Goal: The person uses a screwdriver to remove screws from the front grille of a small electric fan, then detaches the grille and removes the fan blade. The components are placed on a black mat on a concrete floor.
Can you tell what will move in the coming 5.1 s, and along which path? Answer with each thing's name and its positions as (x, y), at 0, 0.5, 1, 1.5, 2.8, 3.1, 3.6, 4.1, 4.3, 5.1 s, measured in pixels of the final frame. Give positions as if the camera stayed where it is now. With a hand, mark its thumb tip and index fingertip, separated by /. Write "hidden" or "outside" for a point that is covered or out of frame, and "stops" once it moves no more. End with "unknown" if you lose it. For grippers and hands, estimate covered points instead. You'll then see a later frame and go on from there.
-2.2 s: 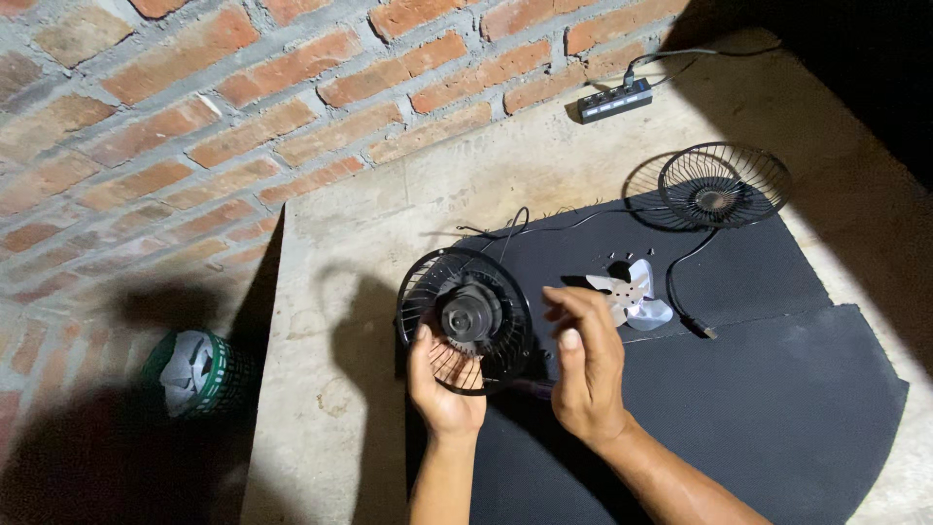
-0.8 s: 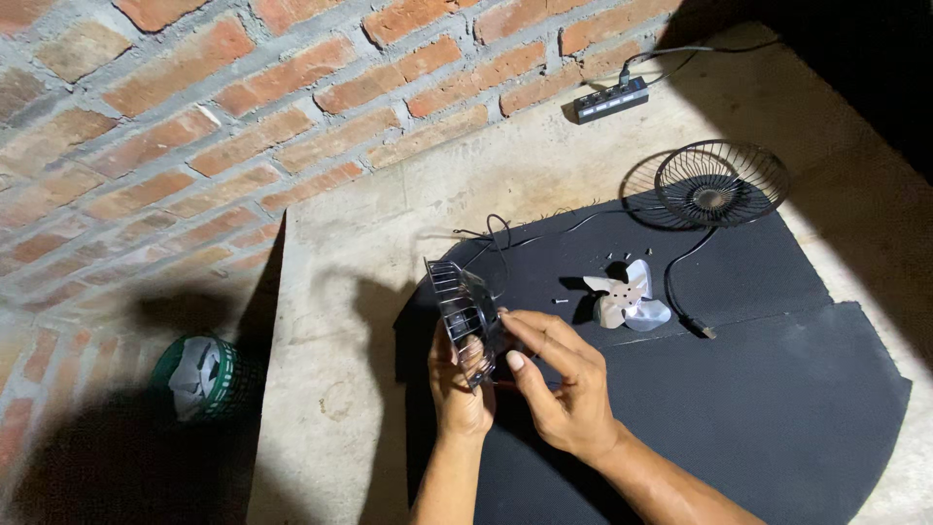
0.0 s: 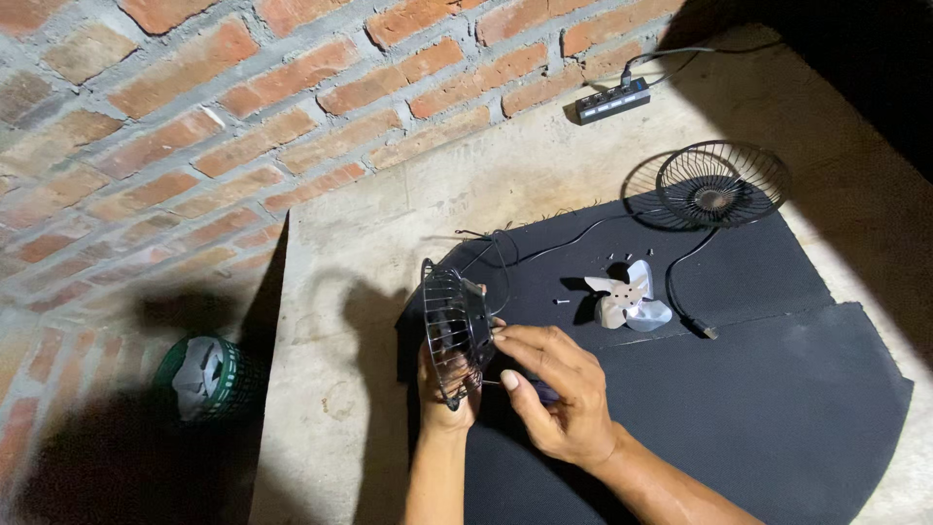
black fan grille with motor: (456, 330) (459, 330) (477, 324) (469, 322) (436, 316) (429, 314) (427, 313) (431, 312) (432, 314) (420, 325)
left hand: (461, 353)/(470, 312) (483, 348)/(456, 307) (501, 336)/(459, 299) (498, 332)/(453, 294) (439, 342)/(468, 304) (425, 350)/(469, 304) (422, 333)/(464, 302) (430, 325)/(466, 299) (434, 344)/(466, 304) (420, 345)/(463, 307)
right hand: (507, 373)/(499, 339) (520, 353)/(514, 327) (532, 338)/(519, 316) (528, 336)/(515, 313) (489, 388)/(475, 362) (488, 389)/(474, 361) (492, 384)/(481, 361) (497, 370)/(486, 352) (498, 370)/(487, 350) (541, 333)/(531, 319)

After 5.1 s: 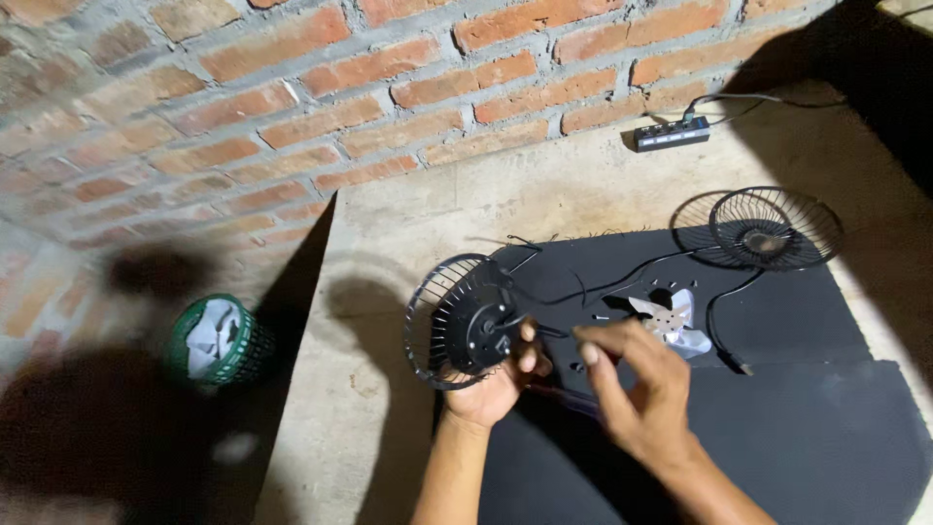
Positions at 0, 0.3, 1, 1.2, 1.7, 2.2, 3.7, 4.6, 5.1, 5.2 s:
black fan grille with motor: (465, 321) (468, 310) (464, 282) (478, 282) (495, 286) (500, 289) (522, 295) stops
small black washer: (574, 366) hidden hidden hidden hidden (566, 319) (585, 327) (560, 328) (542, 335) (542, 334)
left hand: (463, 339)/(508, 309) (451, 335)/(497, 308) (478, 306)/(461, 282) (487, 305)/(468, 280) (498, 312)/(482, 282) (504, 319)/(478, 286) (564, 360)/(570, 323) (528, 346)/(522, 305) (524, 335)/(519, 314) (522, 335)/(518, 316)
right hand: (589, 345)/(581, 329) (569, 409)/(585, 381) (569, 407)/(580, 375) (587, 367)/(588, 354) (577, 368)/(583, 354) (578, 326)/(567, 315) (579, 337)/(580, 322) (565, 345)/(562, 320) (550, 347)/(542, 331) (552, 345)/(544, 331)

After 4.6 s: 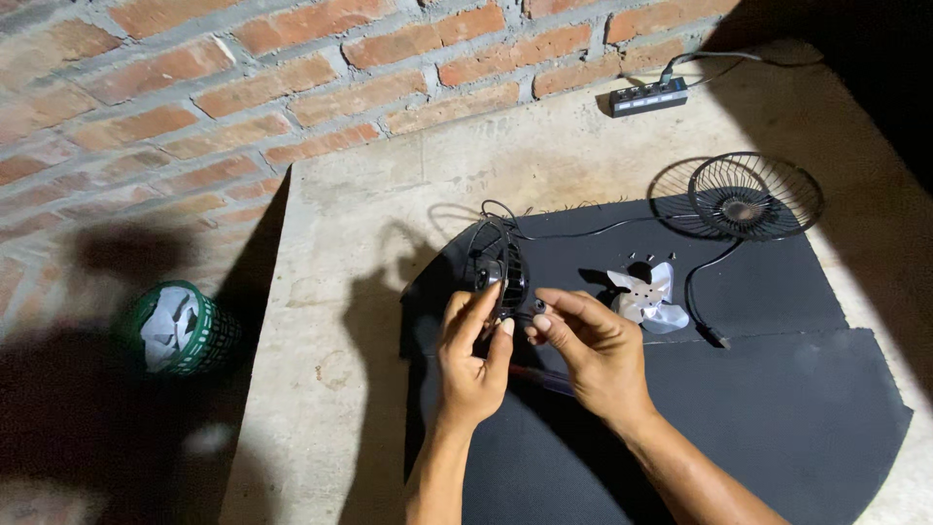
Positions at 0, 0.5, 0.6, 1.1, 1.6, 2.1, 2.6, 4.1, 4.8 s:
black fan grille with motor: (496, 274) (496, 272) (497, 270) (497, 274) (503, 276) (505, 277) (512, 275) (513, 285) (512, 284)
small black washer: (539, 305) (521, 313) stops
left hand: (507, 325)/(500, 282) (502, 314)/(497, 291) (500, 313)/(495, 294) (508, 317)/(503, 297) (511, 321)/(512, 299) (511, 323)/(511, 298) (511, 325)/(511, 297) (512, 319)/(510, 306) (512, 319)/(513, 307)
right hand: (545, 322)/(542, 296) (529, 324)/(520, 308) (531, 323)/(523, 308) (530, 317)/(522, 309) (528, 316)/(524, 306) stops

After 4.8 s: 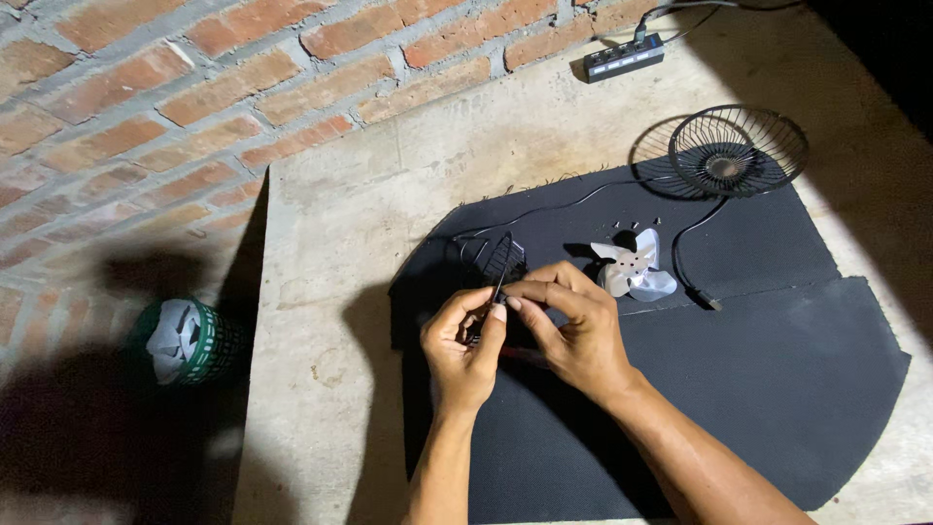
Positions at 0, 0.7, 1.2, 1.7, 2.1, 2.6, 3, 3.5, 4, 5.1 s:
black fan grille with motor: (496, 270) (497, 270) (496, 271) (494, 271) (495, 273) (488, 282) (468, 281) (485, 264) (502, 214) (477, 196)
small black washer: (503, 298) (503, 296) (493, 291) (489, 293) (493, 298) (512, 440) (514, 378) (516, 298) (518, 215) hidden
left hand: (499, 306)/(499, 293) (495, 310)/(497, 291) (493, 300)/(493, 291) (485, 299)/(486, 289) (482, 299)/(488, 288) (470, 287)/(472, 276) (441, 290)/(444, 279) (467, 295)/(469, 277) (483, 230)/(486, 211) (445, 204)/(451, 190)
right hand: (517, 305)/(512, 288) (516, 309)/(511, 288) (519, 305)/(499, 285) (510, 312)/(495, 288) (504, 310)/(497, 284) (525, 450)/(518, 395) (523, 459)/(506, 430) (522, 361)/(520, 339) (529, 228)/(521, 211) (508, 334)/(497, 329)

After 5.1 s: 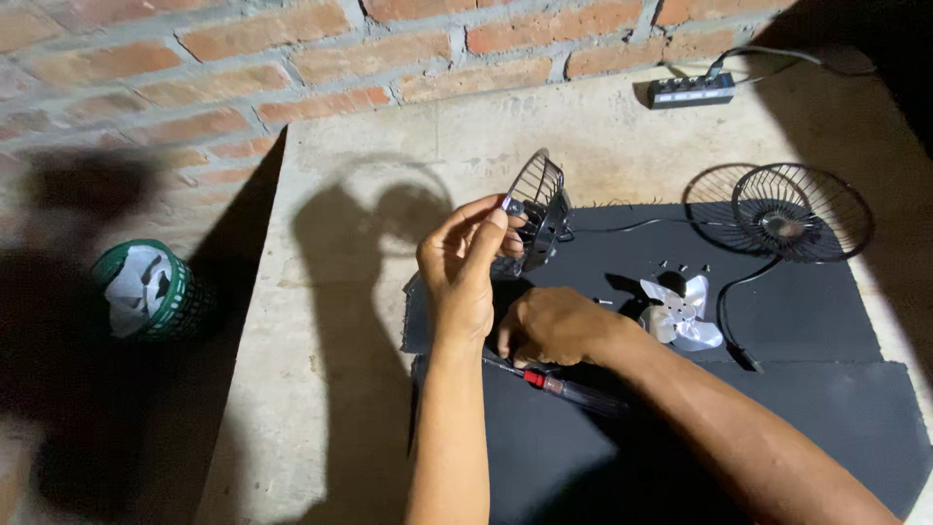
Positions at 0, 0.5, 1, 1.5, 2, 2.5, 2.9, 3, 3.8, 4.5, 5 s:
black fan grille with motor: (534, 213) (541, 211) (558, 208) (559, 198) (547, 198) (548, 190) (540, 180) (536, 179) (542, 184) (549, 195) (446, 217)
small black washer: hidden hidden (572, 230) (573, 230) (569, 243) (559, 252) (560, 249) (561, 246) (564, 238) (560, 231) hidden
left hand: (498, 215)/(505, 200) (513, 226)/(517, 203) (538, 242)/(539, 215) (548, 249)/(544, 217) (549, 264)/(540, 230) (552, 269)/(540, 240) (551, 266)/(541, 244) (550, 264)/(540, 242) (552, 260)/(541, 238) (549, 253)/(543, 228) (419, 234)/(416, 225)
right hand: (523, 358)/(510, 350) (580, 290)/(562, 278) (578, 242)/(582, 221) (573, 245)/(577, 222) (568, 259)/(579, 234) (563, 262)/(578, 244) (564, 260)/(583, 243) (567, 259)/(584, 241) (570, 252)/(583, 229) (571, 246)/(576, 221) (558, 285)/(567, 263)

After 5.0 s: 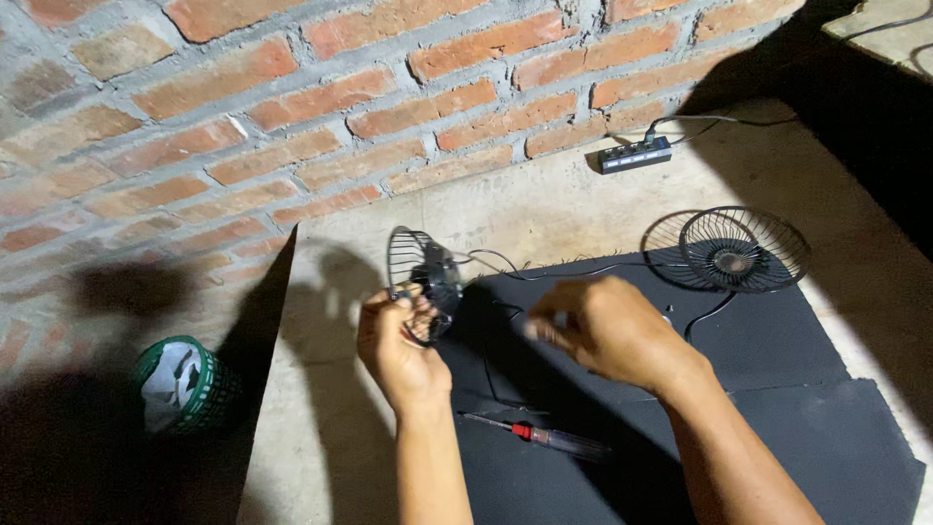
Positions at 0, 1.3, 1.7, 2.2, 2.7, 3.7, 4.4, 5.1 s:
black fan grille with motor: (424, 284) (472, 264) (483, 274) (469, 280) (482, 267) (510, 255) (505, 254) (514, 266)
black wire fan stand: (493, 367) (513, 341) (525, 331) (529, 334) (547, 340) (557, 331) stops
left hand: (402, 303)/(398, 295) (469, 285)/(462, 279) (471, 291)/(464, 282) (447, 287)/(443, 284) (482, 287)/(473, 279) (510, 291)/(504, 277) (513, 288)/(500, 268) (514, 292)/(507, 269)
right hand: (529, 335)/(536, 313) (509, 318)/(507, 304) (518, 311)/(519, 298) (523, 314)/(525, 305) (529, 296)/(526, 282) (540, 289)/(535, 275) (533, 289)/(529, 272) (531, 291)/(527, 277)

